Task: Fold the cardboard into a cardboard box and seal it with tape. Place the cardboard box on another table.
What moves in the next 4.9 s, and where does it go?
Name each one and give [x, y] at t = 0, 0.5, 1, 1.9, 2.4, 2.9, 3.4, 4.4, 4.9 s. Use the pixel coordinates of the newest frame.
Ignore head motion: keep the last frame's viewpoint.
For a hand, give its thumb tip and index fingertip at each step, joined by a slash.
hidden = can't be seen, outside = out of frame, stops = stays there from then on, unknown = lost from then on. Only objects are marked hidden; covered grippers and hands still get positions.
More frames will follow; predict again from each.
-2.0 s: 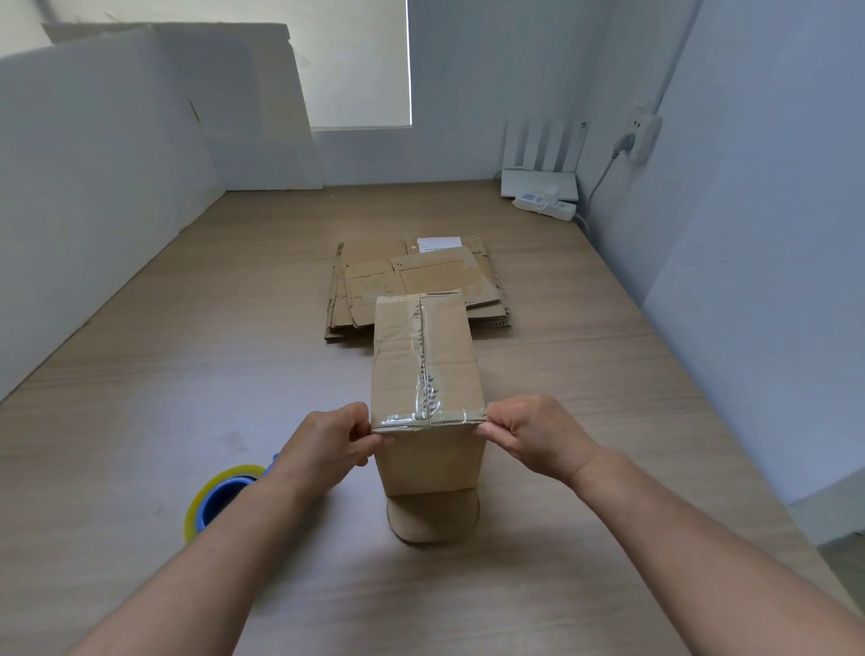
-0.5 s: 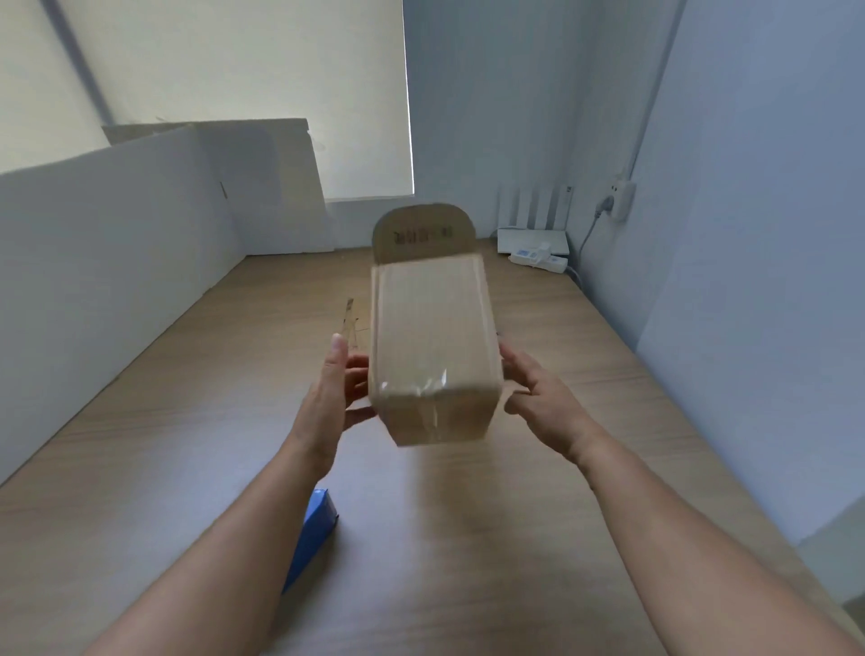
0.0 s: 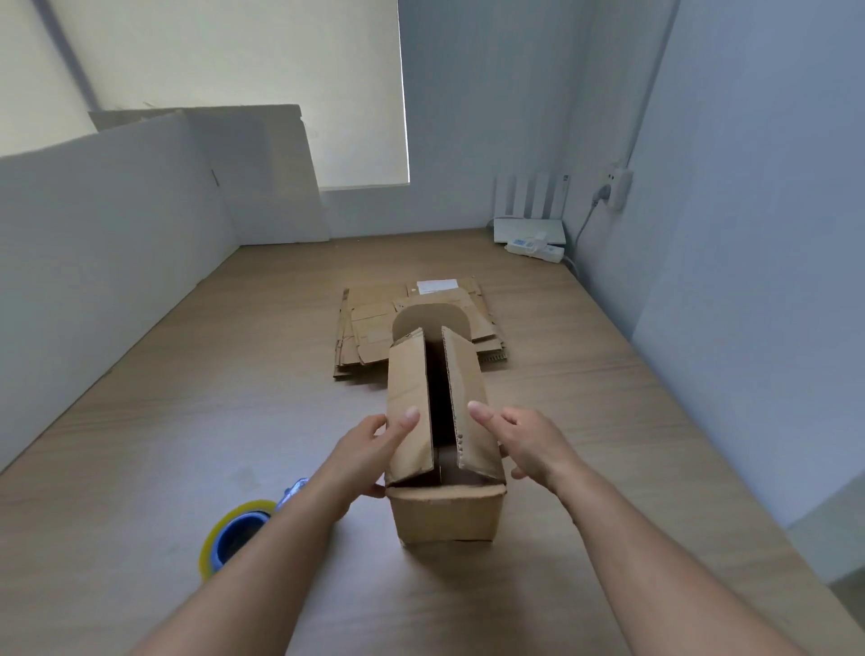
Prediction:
cardboard box with rounded end flaps: [443, 430] [442, 425] [413, 425] outside hidden hidden hidden hidden hidden
left hand: [413, 403]/[394, 417] [390, 413]/[388, 439] [342, 432]/[340, 469] unknown
right hand: [468, 398]/[488, 439] [498, 413]/[506, 432] [488, 405]/[492, 434] outside unknown

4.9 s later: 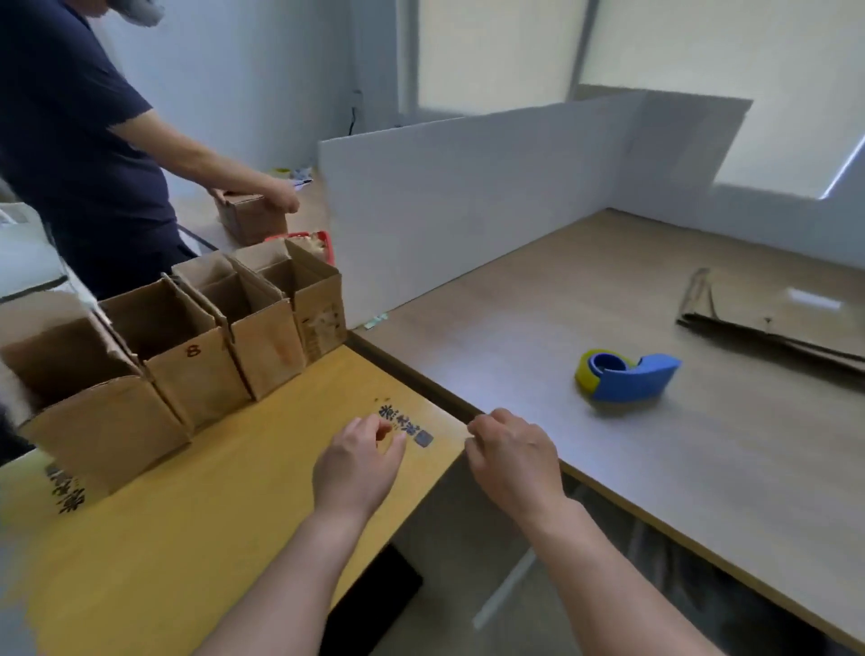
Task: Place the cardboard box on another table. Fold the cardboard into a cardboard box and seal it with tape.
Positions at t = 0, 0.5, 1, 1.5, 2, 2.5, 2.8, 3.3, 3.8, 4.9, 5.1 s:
small cardboard box with barcode: [784, 314] [784, 314] [784, 314] [794, 306] [790, 332] [844, 366] [843, 382] [809, 388] [843, 349] [817, 388] [811, 393]
left hand: [401, 422]/[390, 421] [695, 392]/[676, 386] [778, 346]/[753, 320] [764, 323]/[730, 292] [761, 349]/[726, 313] [808, 373]/[767, 336] [789, 353]/[770, 343] [773, 383]/[757, 358] [766, 328]/[765, 342] [776, 375]/[745, 327] [777, 371]/[744, 327]
right hand: [469, 424]/[467, 421] [779, 445]/[774, 440] outside [851, 344]/outside [824, 374]/outside outside outside outside outside [864, 394]/outside [864, 392]/[864, 379]

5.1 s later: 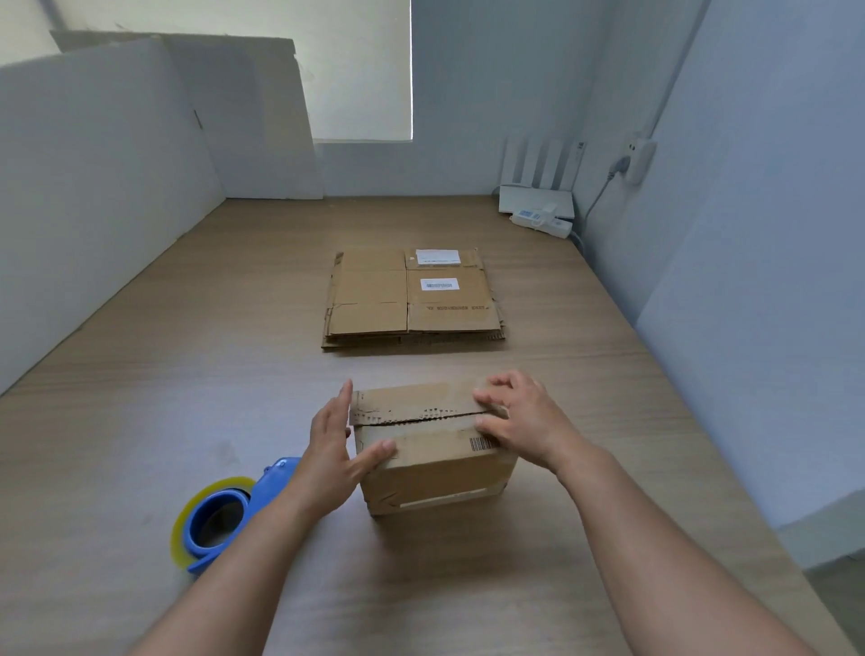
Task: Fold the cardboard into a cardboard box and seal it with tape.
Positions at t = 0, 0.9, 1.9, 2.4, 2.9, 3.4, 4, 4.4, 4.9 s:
small cardboard box with barcode: [432, 444] [436, 473] [417, 486] [417, 488] [434, 493] [439, 498] stops
blue tape dispenser with yellowish roll: [227, 517] [227, 517] [246, 507] [259, 484] [376, 467] [384, 465] [385, 463] [346, 459] [349, 466]
left hand: [391, 438]/[347, 379] [395, 450]/[380, 413] [307, 494]/[249, 486] [283, 482]/[255, 487] [383, 485]/[372, 459] [394, 483]/[382, 453] [399, 480]/[388, 454] [394, 443]/[346, 450] [397, 452]/[349, 452]
right hand: [474, 414]/[473, 386] [478, 456]/[484, 418] [460, 468]/[464, 426] [458, 467]/[464, 425] [457, 463]/[467, 419] [476, 440]/[470, 424] [453, 436]/[452, 443] [491, 429]/[486, 442] [511, 452]/[510, 462]

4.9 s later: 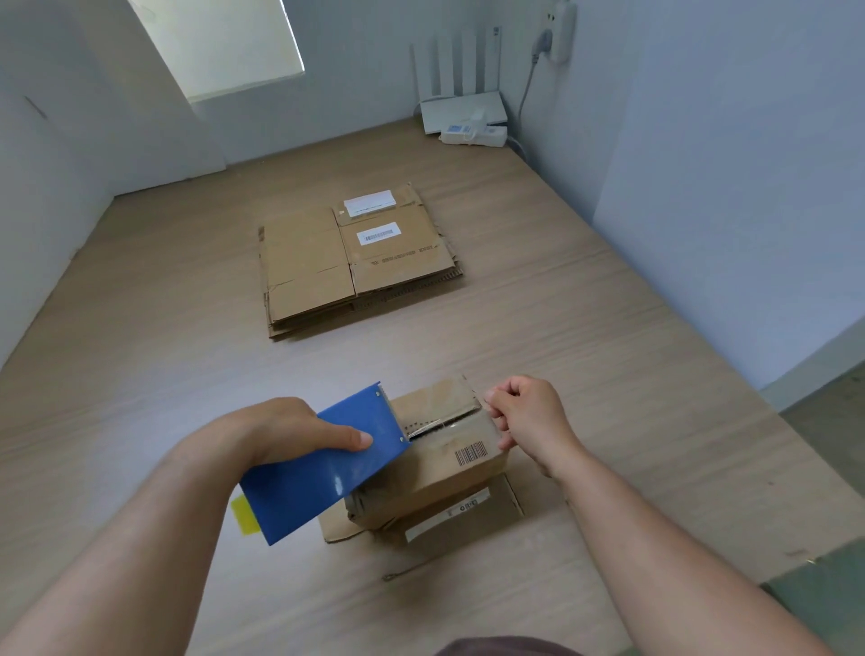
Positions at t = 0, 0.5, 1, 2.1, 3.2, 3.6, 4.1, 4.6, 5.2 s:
small cardboard box with barcode: [430, 467] [432, 462] [435, 468] [406, 463] [399, 461] [406, 460] [407, 458] [404, 459] [428, 466]
blue tape dispenser with yellowish roll: [320, 464] [334, 456] [333, 457] [223, 529] [228, 510] stops
left hand: [368, 435]/[318, 448] [385, 429]/[335, 437] [386, 429]/[335, 436] [279, 503]/[246, 522] [354, 449]/[311, 423] [351, 417]/[347, 457] [335, 433]/[340, 457] [320, 438]/[338, 457] [446, 509]/[380, 470]
right hand: [491, 395]/[492, 407] [491, 405]/[490, 416] [472, 393]/[484, 417] [460, 383]/[477, 405] [466, 385]/[477, 412] [422, 394]/[467, 402] [451, 387]/[467, 412] [444, 387]/[465, 408] [393, 384]/[450, 337]

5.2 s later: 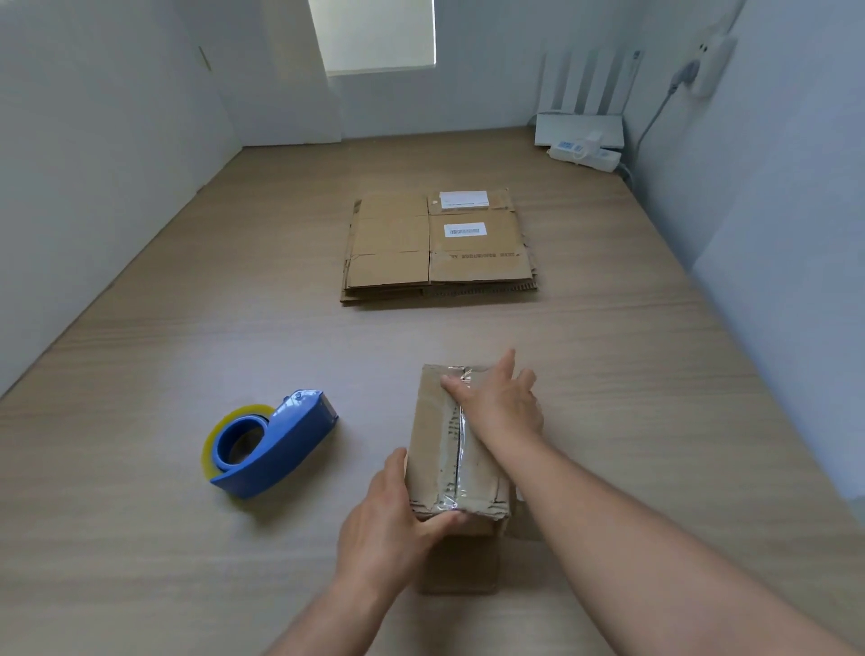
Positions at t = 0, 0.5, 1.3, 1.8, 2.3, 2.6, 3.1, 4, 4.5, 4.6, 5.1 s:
small cardboard box with barcode: [459, 460] [472, 437] [464, 419] [458, 421] [466, 432] [466, 432] [466, 432] [466, 432] [467, 423] stops
blue tape dispenser with yellowish roll: [269, 442] [269, 442] [266, 434] [358, 424] [408, 429] [404, 430] [331, 438] [308, 485] [351, 479] [352, 476] [359, 472]
left hand: [465, 507]/[412, 450] [491, 494]/[444, 438] [310, 431]/[274, 436] [355, 445]/[354, 426] [399, 454]/[407, 420] [397, 462]/[406, 418] [327, 464]/[331, 438] [342, 474]/[310, 481] [389, 462]/[349, 472] [393, 460]/[353, 471] [388, 451]/[349, 454]
right hand: [445, 373]/[511, 344] [468, 468]/[463, 430] [476, 451]/[468, 404] [474, 425]/[470, 406] [472, 387]/[471, 392] [465, 384]/[469, 391] [507, 338]/[511, 354] [525, 423]/[525, 438] [535, 439]/[537, 447] [529, 438]/[532, 449] [522, 418]/[533, 439]

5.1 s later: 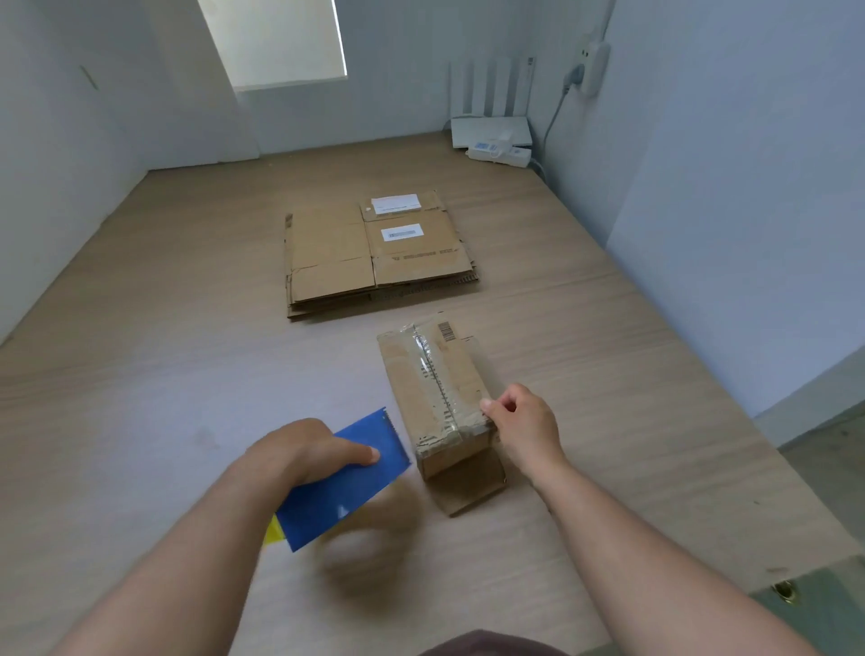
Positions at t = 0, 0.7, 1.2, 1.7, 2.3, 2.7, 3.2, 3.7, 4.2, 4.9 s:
small cardboard box with barcode: [439, 408] [438, 408] [446, 406] [453, 408] [461, 395] [444, 379] [452, 377] [451, 372] [451, 371] [497, 401]
blue tape dispenser with yellowish roll: [338, 480] [256, 478] [273, 472] stops
left hand: [365, 452]/[325, 464] [333, 449]/[311, 423] [421, 417]/[418, 439] [448, 432]/[411, 448] [416, 448]/[424, 437] [380, 441]/[378, 411] [417, 422]/[415, 426] [423, 423]/[420, 427] [441, 409]/[421, 425] [437, 375]/[392, 344]
right hand: [487, 397]/[499, 414] [483, 397]/[490, 409] [450, 408]/[486, 410] [470, 421]/[490, 397] [490, 414]/[502, 420] [493, 400]/[488, 386] [490, 409]/[479, 388] [495, 386]/[478, 368] [467, 412]/[485, 374] [558, 384]/[494, 357]

